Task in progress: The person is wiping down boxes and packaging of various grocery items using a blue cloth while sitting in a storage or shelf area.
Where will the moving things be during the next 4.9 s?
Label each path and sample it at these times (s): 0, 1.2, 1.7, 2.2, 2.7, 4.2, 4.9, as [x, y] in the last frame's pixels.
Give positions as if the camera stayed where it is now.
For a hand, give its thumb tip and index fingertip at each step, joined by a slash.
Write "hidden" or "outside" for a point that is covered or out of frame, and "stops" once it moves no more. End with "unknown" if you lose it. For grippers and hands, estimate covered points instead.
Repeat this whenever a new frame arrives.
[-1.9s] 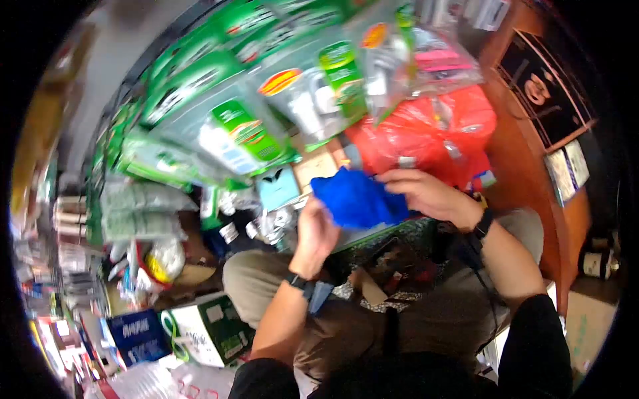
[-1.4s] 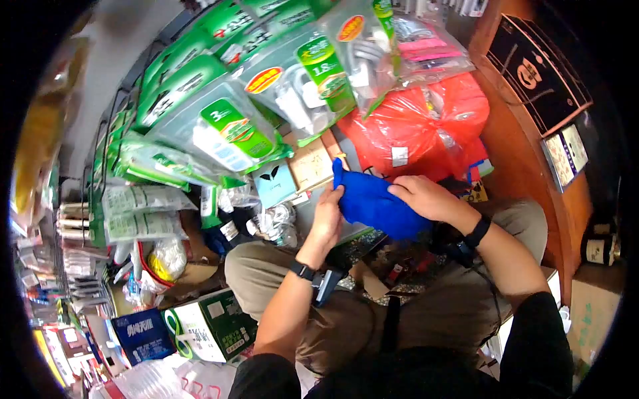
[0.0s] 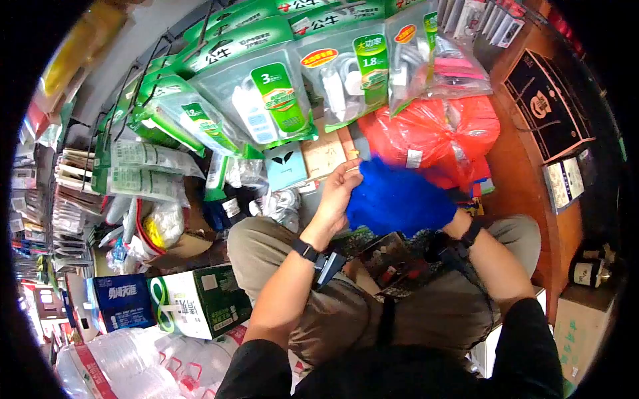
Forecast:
blue cloth: [397, 198] [452, 161] [448, 161] [456, 187] [464, 166] [406, 172] [452, 154]
cream and peach fashion packaging boxes: [324, 154] [324, 153] [343, 150] [388, 201] [396, 168] [450, 150] [413, 191]
left hand: [364, 178]/[364, 161] [311, 177]/[313, 181] [328, 166]/[332, 165] [320, 190]/[333, 176] [338, 162]/[373, 160] [350, 173]/[384, 168] [389, 216]/[393, 187]
right hand: [394, 210]/[381, 189] [427, 145]/[429, 154] [425, 149]/[427, 144] [436, 150]/[413, 148] [450, 143]/[452, 130] [384, 172]/[378, 153] [430, 140]/[431, 137]

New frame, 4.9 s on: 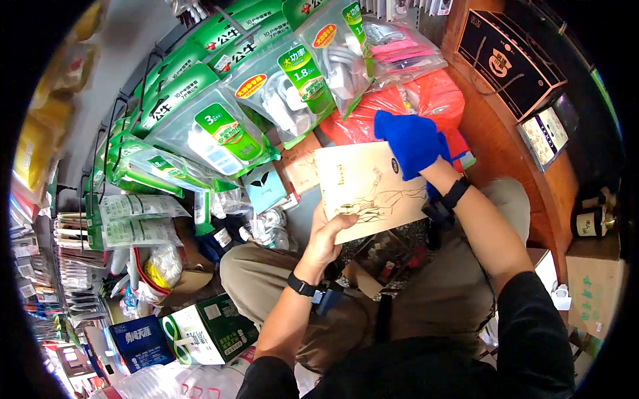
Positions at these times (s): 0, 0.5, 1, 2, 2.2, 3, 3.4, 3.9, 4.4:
blue cloth: [412, 140] [442, 135] [432, 139] [389, 158] [411, 147] [436, 156] [417, 153] [405, 192] [399, 202]
cream and peach fashion packaging boxes: [371, 190] [352, 179] [331, 157] [344, 179] [353, 171] [357, 174] [354, 192] [338, 222] [330, 178]
left hand: [354, 220]/[354, 189] [312, 219]/[312, 189] [295, 197]/[305, 178] [335, 204]/[342, 185] [335, 207]/[345, 187] [299, 193]/[318, 179] [311, 196]/[323, 184] [270, 192]/[305, 190] [327, 188]/[345, 185]
right hand: [385, 131]/[387, 128] [416, 134]/[409, 134] [417, 130]/[416, 120] [369, 167]/[364, 145] [393, 142]/[392, 125] [398, 139]/[393, 127] [389, 164]/[383, 152] [369, 186]/[357, 171] [365, 209]/[363, 173]

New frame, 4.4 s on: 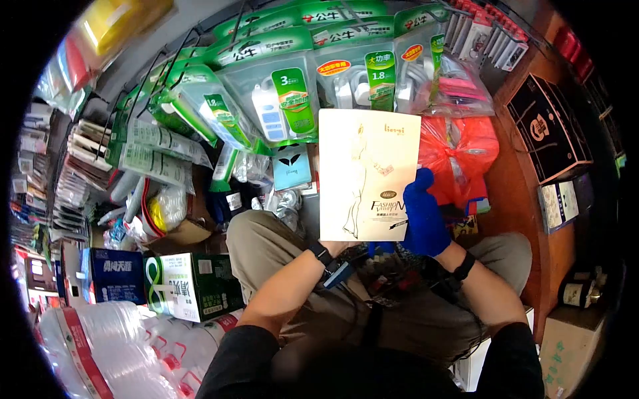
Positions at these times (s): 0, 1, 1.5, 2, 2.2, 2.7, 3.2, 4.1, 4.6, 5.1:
blue cloth: [423, 215] [433, 211] [450, 204] [446, 205] [440, 208] [443, 206] [453, 200] [453, 185] [417, 203] [441, 179]
cream and peach fashion packaging boxes: [368, 176] [373, 174] [390, 161] [383, 163] [376, 166] [381, 164] [391, 157] [392, 170] [416, 189] [419, 228]
left hand: [362, 184]/[377, 187] [383, 201]/[392, 199] [390, 224]/[395, 221] unknown
right hand: [393, 212]/[399, 180] [423, 180]/[407, 167] [448, 171]/[426, 158] [439, 168]/[412, 160] [432, 176]/[416, 165] [435, 171]/[416, 164] [447, 168]/[430, 154] [424, 188]/[432, 167] [397, 209]/[386, 199] [426, 169]/[423, 166]

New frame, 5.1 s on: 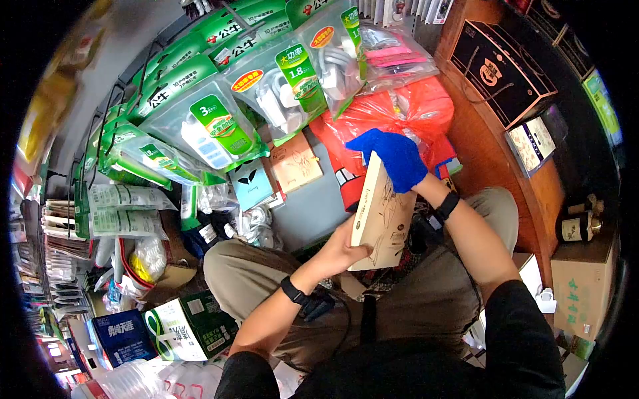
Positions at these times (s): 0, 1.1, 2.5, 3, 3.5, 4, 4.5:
blue cloth: [394, 157] [408, 155] [414, 147] [379, 187] [386, 166] [387, 185] [365, 210]
cream and peach fashion packaging boxes: [383, 214] [355, 196] [347, 167] [360, 225] [344, 206] [328, 179] [277, 169]
left hand: [372, 250]/[374, 210] [342, 203]/[342, 190] [280, 223]/[303, 175] [361, 219]/[349, 201] [340, 202]/[332, 188] [311, 185]/[301, 169] [247, 186]/[246, 175]
right hand: [375, 151]/[372, 148] [378, 144]/[372, 145] [403, 118]/[391, 116] [364, 190]/[352, 178] [361, 165]/[354, 152] [377, 147]/[351, 151] [366, 181]/[344, 183]

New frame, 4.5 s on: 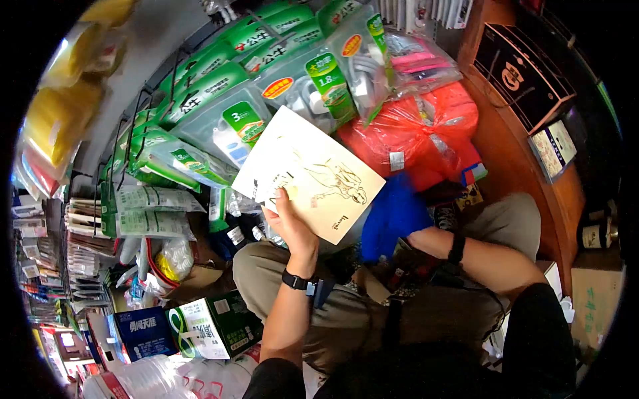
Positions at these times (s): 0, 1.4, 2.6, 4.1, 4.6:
blue cloth: [393, 216] [428, 153] [427, 180] [418, 164] [386, 206]
cream and peach fashion packaging boxes: [309, 175] [348, 177] [354, 157] [373, 200] [366, 201]
left hand: [279, 191]/[278, 181] [324, 219]/[335, 181] [347, 197]/[318, 179] [364, 229]/[371, 199] [367, 236]/[372, 211]
right hand: [395, 187]/[374, 190] [389, 161]/[384, 151] [400, 178]/[404, 171] [403, 169]/[406, 140] [376, 231]/[367, 191]

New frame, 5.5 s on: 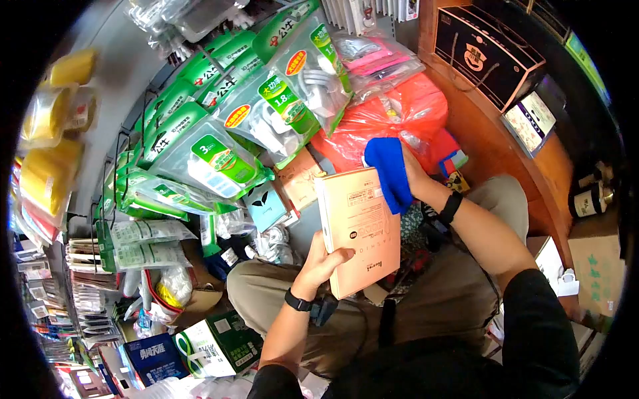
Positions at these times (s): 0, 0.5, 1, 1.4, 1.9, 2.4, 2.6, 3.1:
blue cloth: [389, 172] [369, 211] [387, 171] [371, 185] [380, 162] [379, 210] [375, 215] [407, 185]
cream and peach fashion packaging boxes: [359, 229] [301, 201] [354, 218] [380, 233] [353, 222] [316, 205] [303, 202] [303, 193]
left hand: [349, 250]/[355, 229] [303, 229]/[300, 206] [378, 254]/[370, 222] [369, 227]/[366, 208] [335, 212]/[334, 198] [290, 206]/[290, 193] [272, 206]/[277, 194] [261, 205]/[279, 185]
right hand: [378, 150]/[372, 156] [363, 185]/[348, 187] [379, 151]/[363, 156] [364, 187]/[360, 181] [368, 162]/[363, 152] [363, 196]/[353, 187] [354, 205]/[346, 195] [373, 210]/[367, 205]

